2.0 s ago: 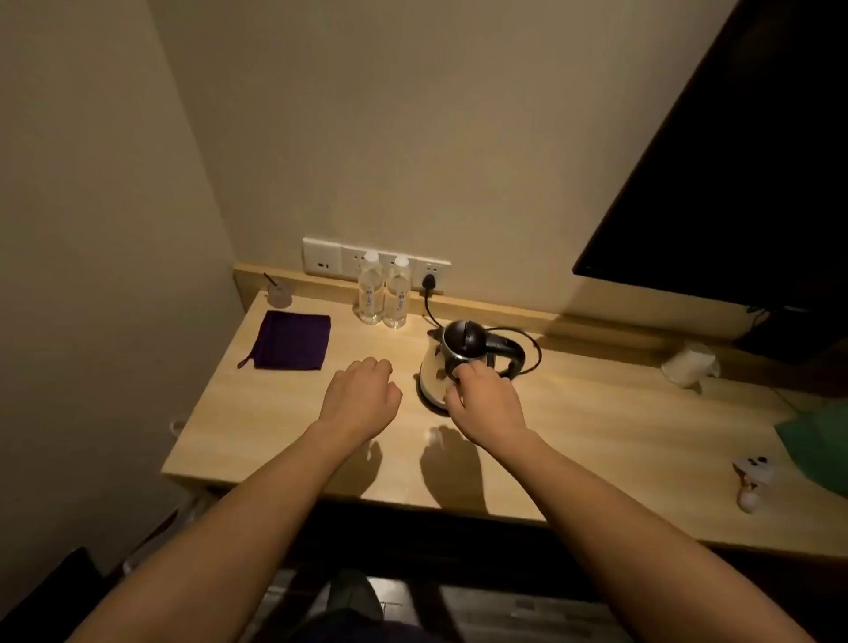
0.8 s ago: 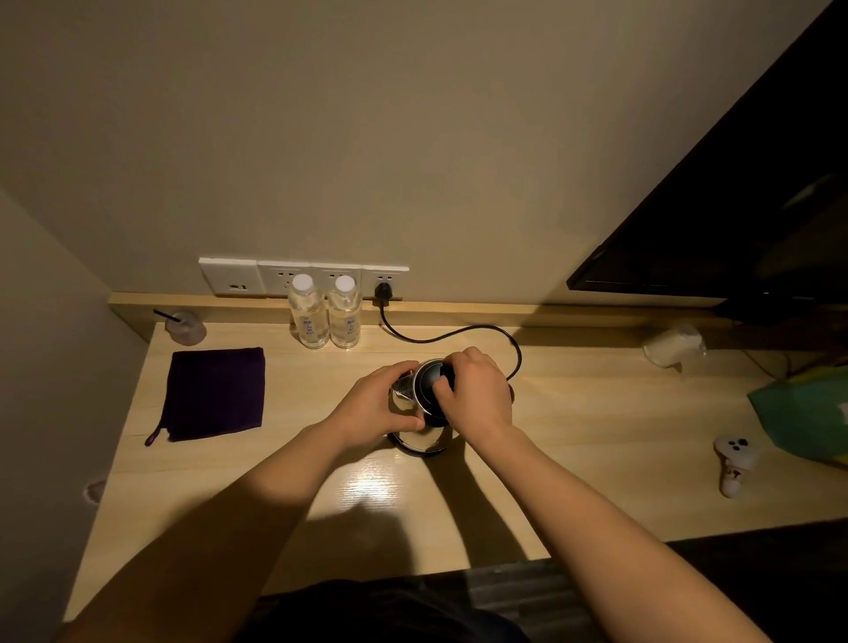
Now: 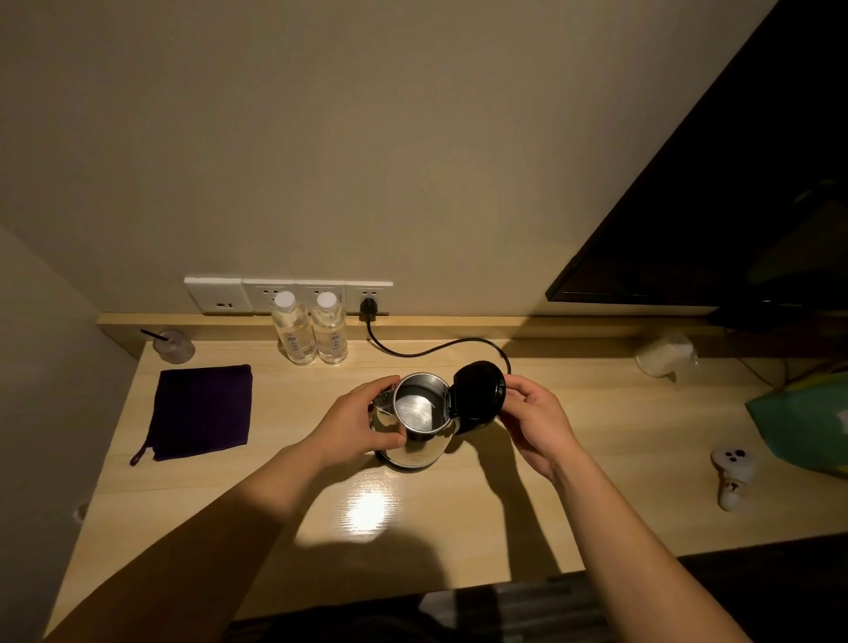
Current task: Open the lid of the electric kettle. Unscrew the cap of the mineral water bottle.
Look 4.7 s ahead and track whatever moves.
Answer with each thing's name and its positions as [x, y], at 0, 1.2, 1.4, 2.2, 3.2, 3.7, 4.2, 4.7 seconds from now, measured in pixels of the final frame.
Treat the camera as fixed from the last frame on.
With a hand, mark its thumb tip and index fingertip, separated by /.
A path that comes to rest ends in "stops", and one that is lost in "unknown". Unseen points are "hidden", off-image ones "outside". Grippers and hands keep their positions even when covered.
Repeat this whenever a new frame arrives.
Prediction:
clear plastic water bottle: [294, 331] [290, 339] [273, 356] [302, 380] [303, 390] [310, 384] [314, 380] [330, 371]
white bottle cap: [285, 300] [280, 311] [257, 323] [275, 342] [285, 346] [285, 337] [242, 298] [281, 349]
left hand: [403, 441]/[397, 377] [278, 317]/[279, 308] [260, 331]/[265, 318] [294, 363]/[282, 336] [283, 364]/[296, 337] [287, 350]/[315, 327] [248, 312]/[249, 292] [290, 360]/[282, 344]
right hand: [489, 398]/[484, 382] [288, 354]/[299, 337] [245, 371]/[276, 319] [260, 394]/[277, 352] [254, 394]/[273, 359] [258, 387]/[285, 345] [259, 383]/[288, 350] [282, 377]/[303, 350]

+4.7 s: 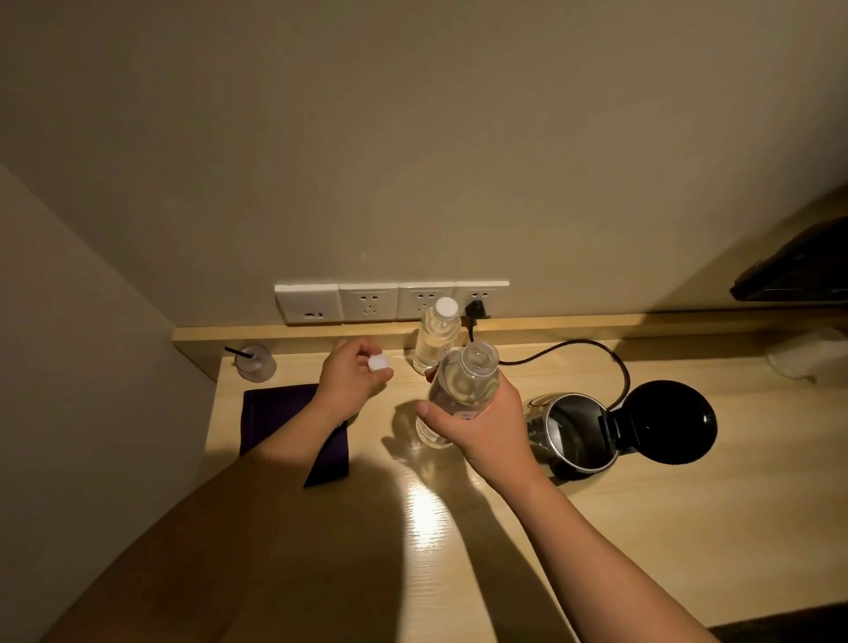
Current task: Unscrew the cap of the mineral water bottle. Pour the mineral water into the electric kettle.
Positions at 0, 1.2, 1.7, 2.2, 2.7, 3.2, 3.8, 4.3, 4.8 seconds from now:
clear plastic water bottle: [458, 392] [472, 412] [501, 412] [514, 413] [524, 438] [537, 474] [500, 480] [493, 478] [493, 479]
left hand: [390, 376]/[379, 357] [484, 479]/[462, 371] [525, 454]/[506, 377] [541, 451]/[536, 385] [535, 473]/[549, 419] [553, 510]/[571, 456] [529, 518]/[511, 473] stops
right hand: [421, 408]/[443, 373] [424, 429]/[459, 381] [466, 458]/[523, 370] [549, 541]/[598, 509] [533, 509]/[588, 491] [531, 506]/[588, 477] stops

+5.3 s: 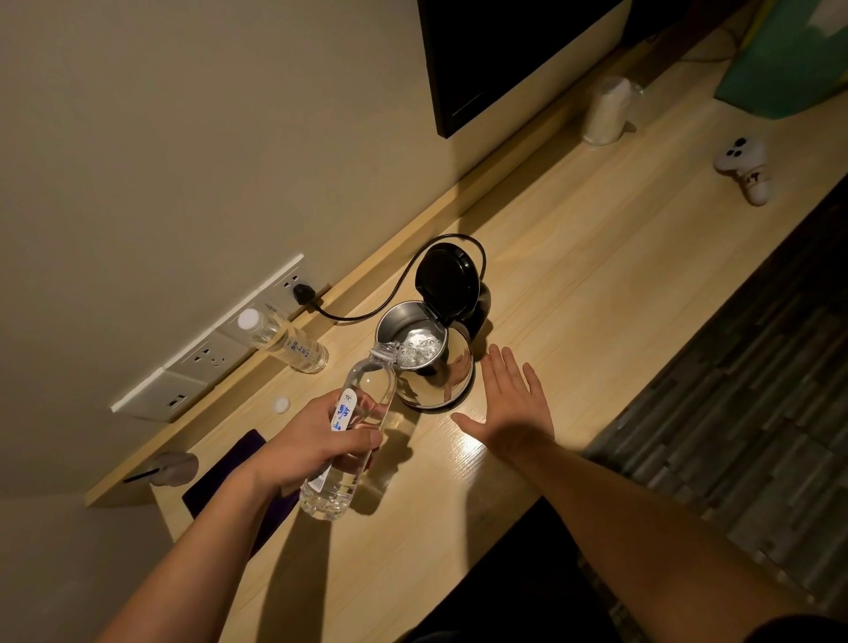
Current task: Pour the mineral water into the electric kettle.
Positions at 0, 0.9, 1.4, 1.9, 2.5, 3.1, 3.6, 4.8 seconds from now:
clear plastic water bottle: [350, 432] [348, 437] [346, 435] [344, 435] [341, 436] [338, 437] stops
left hand: [385, 438]/[377, 417] [385, 443]/[377, 425] [390, 444]/[378, 421] [384, 439]/[379, 423] [380, 442]/[374, 424] [377, 438]/[376, 427] [375, 435]/[373, 427] [369, 428]/[374, 422]

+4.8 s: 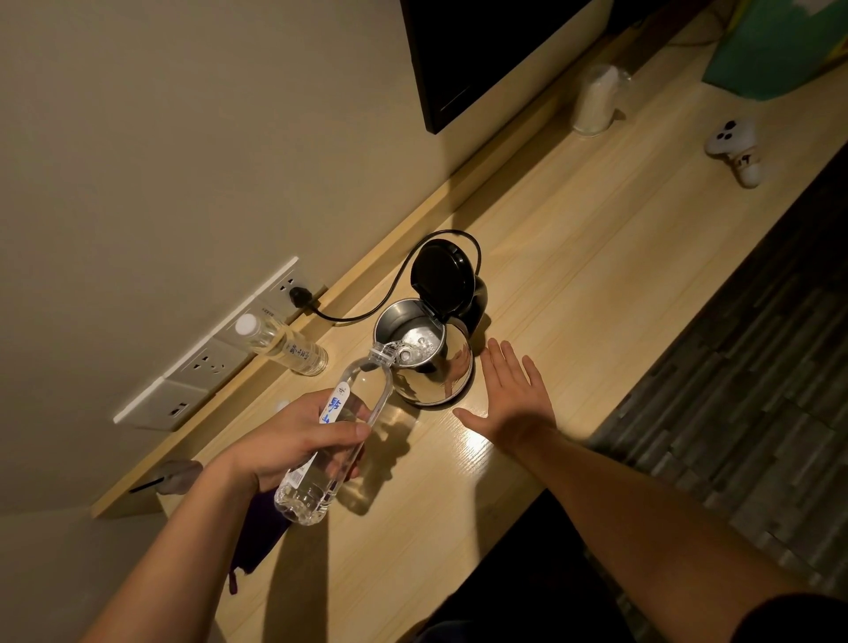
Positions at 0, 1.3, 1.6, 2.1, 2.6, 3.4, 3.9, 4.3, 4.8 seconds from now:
clear plastic water bottle: [335, 435] [326, 430] [324, 429] [321, 430] [319, 429] [313, 428] [308, 427] stops
left hand: [371, 427]/[376, 421] [366, 426]/[351, 427] [365, 424]/[348, 429] [364, 425]/[339, 436] [360, 421]/[339, 432] [354, 421]/[329, 438] [346, 423]/[321, 437] stops

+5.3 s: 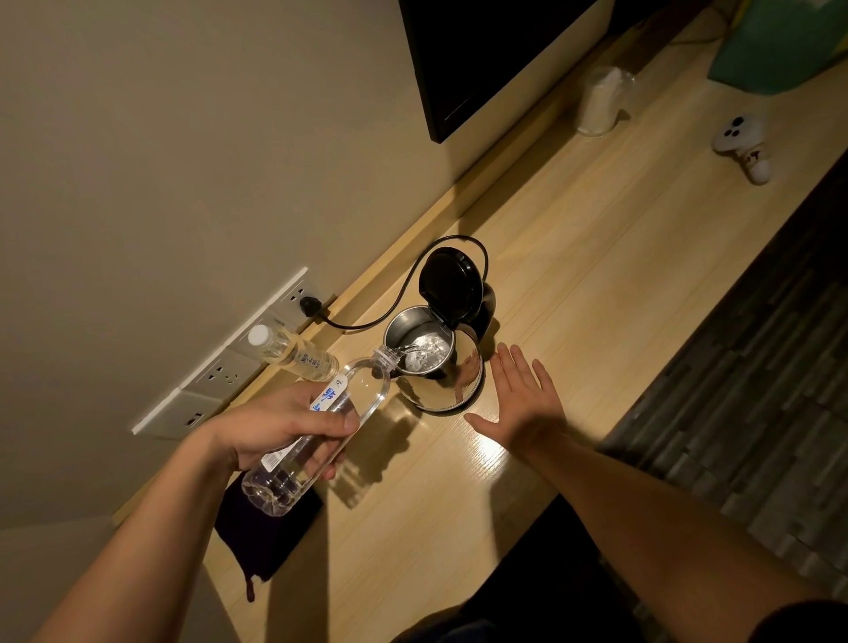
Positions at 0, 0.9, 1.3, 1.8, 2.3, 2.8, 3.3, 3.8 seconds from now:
clear plastic water bottle: [318, 432] [316, 424] [310, 418] [310, 405] [310, 390] [319, 374] [326, 354] [331, 352]
left hand: [357, 431]/[346, 436] [356, 423]/[331, 435] [353, 414]/[321, 436] [350, 405]/[327, 421] [353, 396]/[333, 394] [365, 391]/[335, 390] [371, 378]/[339, 370] [376, 377]/[334, 368]

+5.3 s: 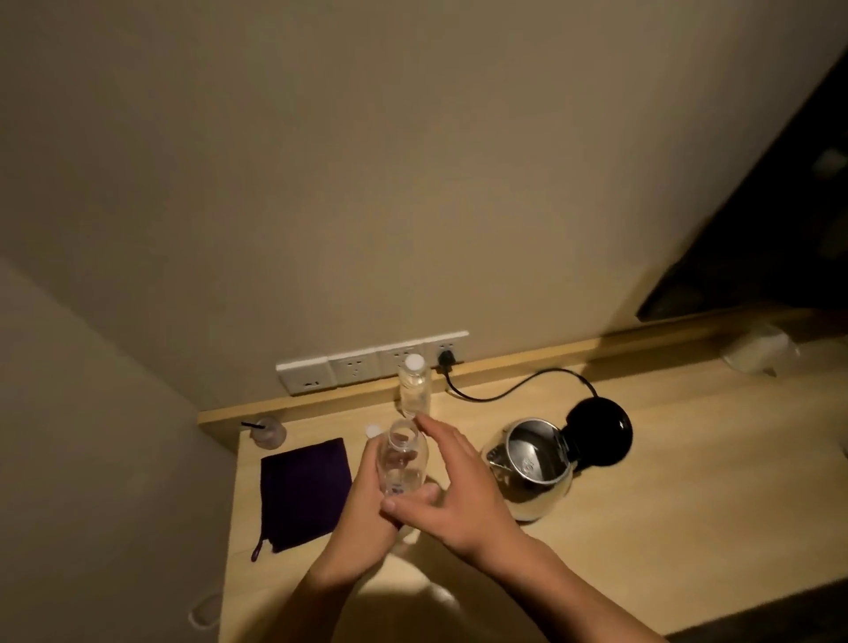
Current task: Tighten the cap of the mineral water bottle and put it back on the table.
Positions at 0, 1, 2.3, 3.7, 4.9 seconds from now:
clear plastic water bottle: [403, 464] [413, 457] [426, 480] [460, 485] [369, 394]
white bottle cap: [372, 431] hidden [406, 409] hidden [374, 358]
left hand: [433, 487]/[410, 431] [366, 431]/[370, 416] [402, 418]/[409, 384] [427, 366]/[389, 410] [383, 415]/[370, 375]
right hand: [387, 502]/[415, 410] [406, 465]/[418, 416] [411, 464]/[395, 406] [397, 467]/[393, 421] [359, 368]/[360, 351]

